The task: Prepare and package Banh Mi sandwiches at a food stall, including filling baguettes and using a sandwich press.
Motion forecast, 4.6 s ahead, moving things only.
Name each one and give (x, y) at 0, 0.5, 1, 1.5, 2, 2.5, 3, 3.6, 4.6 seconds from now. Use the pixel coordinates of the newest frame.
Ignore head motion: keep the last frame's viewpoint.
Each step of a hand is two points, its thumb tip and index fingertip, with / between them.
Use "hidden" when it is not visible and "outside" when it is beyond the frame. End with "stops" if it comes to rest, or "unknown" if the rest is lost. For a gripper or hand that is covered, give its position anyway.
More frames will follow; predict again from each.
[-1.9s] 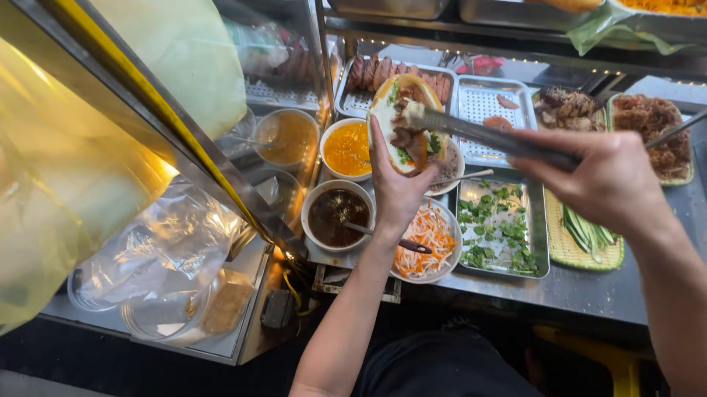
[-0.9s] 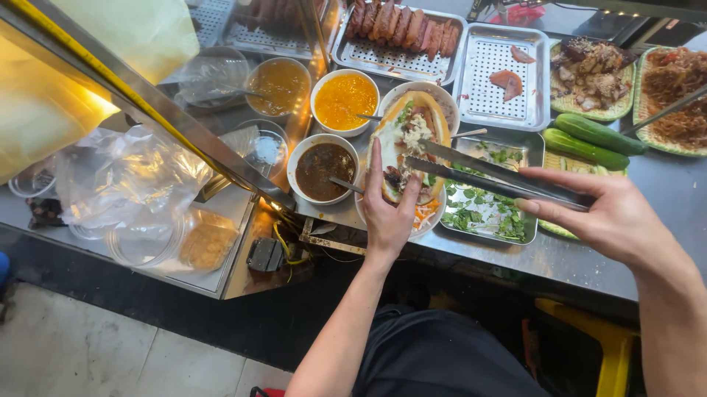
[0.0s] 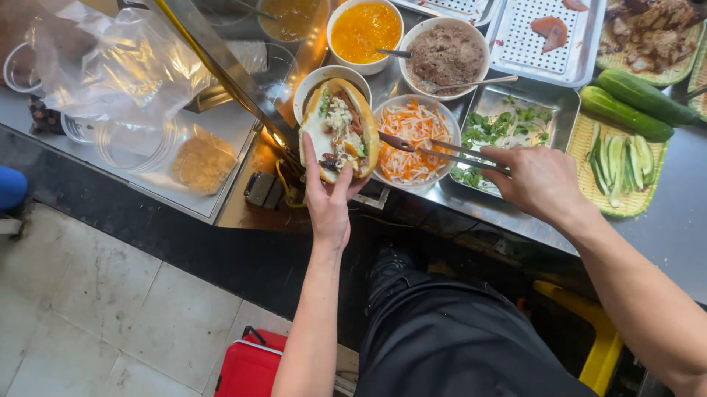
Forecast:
filled banh mi baguette: (339, 130) (352, 140) (388, 124) (394, 119) (401, 125) (318, 173) (265, 181) (267, 157) (256, 146)
metal tongs: (470, 158) (465, 135) (486, 108) (488, 161) (540, 111) (501, 172) stops
sauce ladle with brown handle: (389, 140) (389, 140) (389, 140) (389, 140) (389, 140) (389, 140) (354, 101) (378, 86) (363, 96)
left hand: (351, 170)/(306, 133) (388, 181)/(320, 137) (422, 171)/(352, 123) (433, 163)/(356, 118) (432, 179)/(361, 129) (356, 220)/(284, 184) (306, 227)/(238, 191) (299, 198)/(238, 160) (291, 191)/(221, 137)
right hand: (491, 173)/(489, 151) (488, 156)/(484, 135) (514, 146)/(517, 107) (526, 191)/(522, 155) (554, 162)/(561, 130) (458, 182)/(472, 156) (352, 107)/(353, 98) (392, 88)/(392, 83) (394, 123)/(396, 108)

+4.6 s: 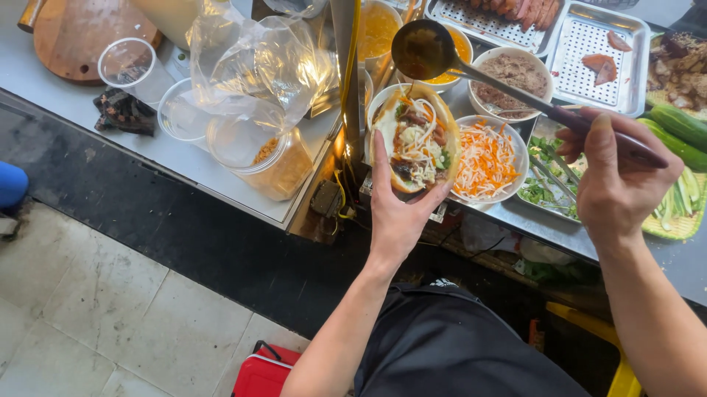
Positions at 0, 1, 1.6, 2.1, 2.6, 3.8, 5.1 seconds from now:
filled banh mi baguette: (415, 141) (639, 151) outside outside outside outside hidden
sauce ladle with brown handle: (530, 99) (551, 145) hidden hidden hidden hidden hidden
left hand: (446, 188)/(377, 130) (645, 199)/(583, 135) outside outside outside outside outside
right hand: (594, 124)/(586, 110) (644, 179)/(611, 169) outside outside outside outside outside

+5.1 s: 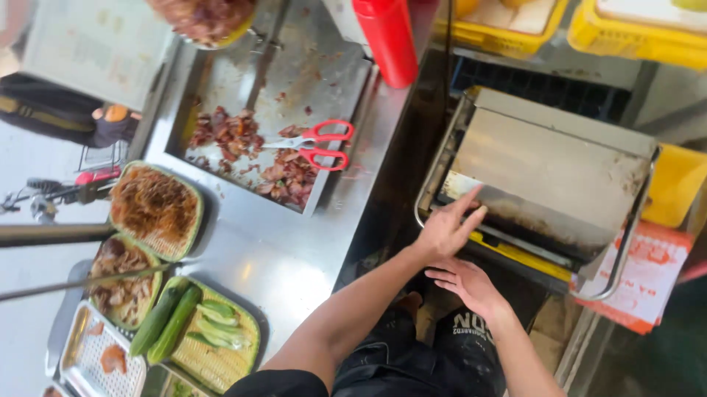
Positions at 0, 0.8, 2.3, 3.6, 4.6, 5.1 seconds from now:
red-handled scissors: (312, 143) (309, 203) (266, 279) stops
steel sandwich press with hinged lid: (541, 182) (541, 182) (541, 182) (497, 202) (501, 205) (553, 195)
orange-handled pastry brush: hidden hidden hidden (658, 222) outside (591, 309)
left hand: (482, 220)/(478, 189) outside/(253, 369) (346, 353)/(347, 357) (427, 275)/(437, 264) (425, 278)/(421, 269) (479, 204)/(473, 205)
right hand: (452, 257)/(442, 251) (311, 239)/(310, 216) (392, 302)/(397, 296) (672, 216)/(668, 229) outside (606, 314)/(608, 311)

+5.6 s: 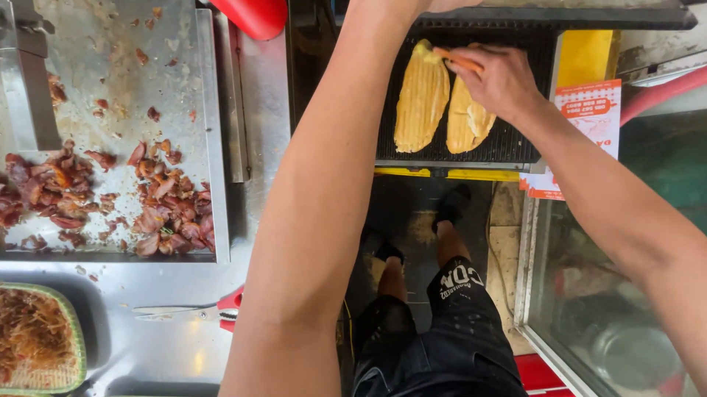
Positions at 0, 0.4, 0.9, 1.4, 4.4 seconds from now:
steel sandwich press with hinged lid: (530, 11) (542, 3) outside outside (426, 148)
orange-handled pastry brush: (453, 58) (469, 63) (523, 98) (500, 123) (535, 138)
left hand: (409, 31)/(397, 23) (391, 69)/(378, 61) (380, 118)/(367, 110) (461, 17)/(437, 3) unknown
right hand: (454, 69)/(446, 60) (468, 75)/(457, 67) (535, 97)/(529, 93) (506, 129)/(491, 110) unknown

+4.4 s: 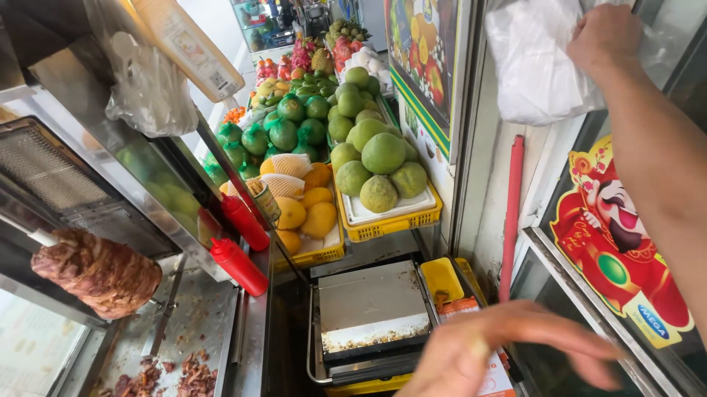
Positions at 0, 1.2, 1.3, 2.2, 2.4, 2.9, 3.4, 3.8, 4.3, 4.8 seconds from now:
clear plastic bag: (552, 61) (594, 49) (571, 84) (410, 314) (404, 336) outside outside outside stops
left hand: (467, 338)/(595, 353) (393, 266)/(422, 292) (427, 262)/(427, 250) (403, 294)/(398, 307) (386, 302)/(387, 314) outside outside outside (335, 388)/(326, 363) (479, 336)/(464, 309)
right hand: (583, 32)/(585, 33) outside (523, 122)/(514, 122) (415, 292)/(417, 287) (384, 320)/(389, 314) outside/(298, 392) outside outside outside (501, 311)/(498, 300)

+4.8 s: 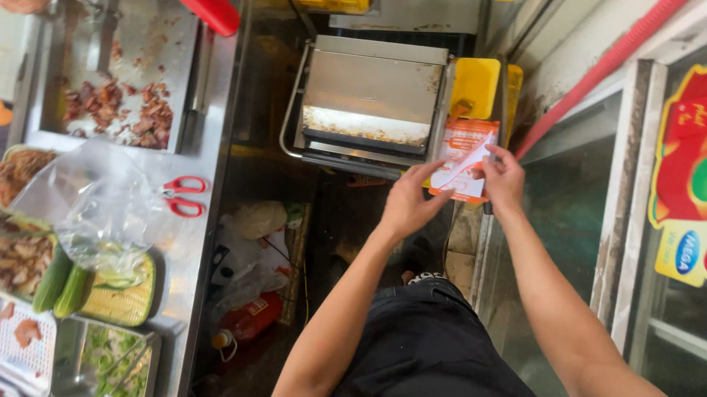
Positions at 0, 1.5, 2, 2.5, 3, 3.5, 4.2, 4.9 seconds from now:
metal tongs: hidden outside (202, 304) (342, 190) (345, 211) (332, 230) (321, 154) (324, 147)
steel sandwich press with hinged lid: (371, 97) (371, 97) (371, 97) (371, 97) (366, 109) (357, 97) (375, 46) (371, 40)
orange and white paper sandwich sleeve: (464, 168) outside (256, 356) (309, 210) (321, 196) (300, 180) (285, 70) (282, 75)
left hand: (452, 195)/(445, 162) outside (234, 372)/(229, 373) (301, 209)/(301, 200) (301, 196)/(302, 186) (284, 179)/(288, 167) (262, 60)/(254, 54) (257, 66)/(248, 60)
right hand: (488, 160)/(490, 147) outside (210, 337)/(214, 304) (347, 213)/(339, 216) (347, 231)/(337, 240) (335, 245)/(331, 248) (316, 170)/(317, 168) (320, 164)/(320, 167)

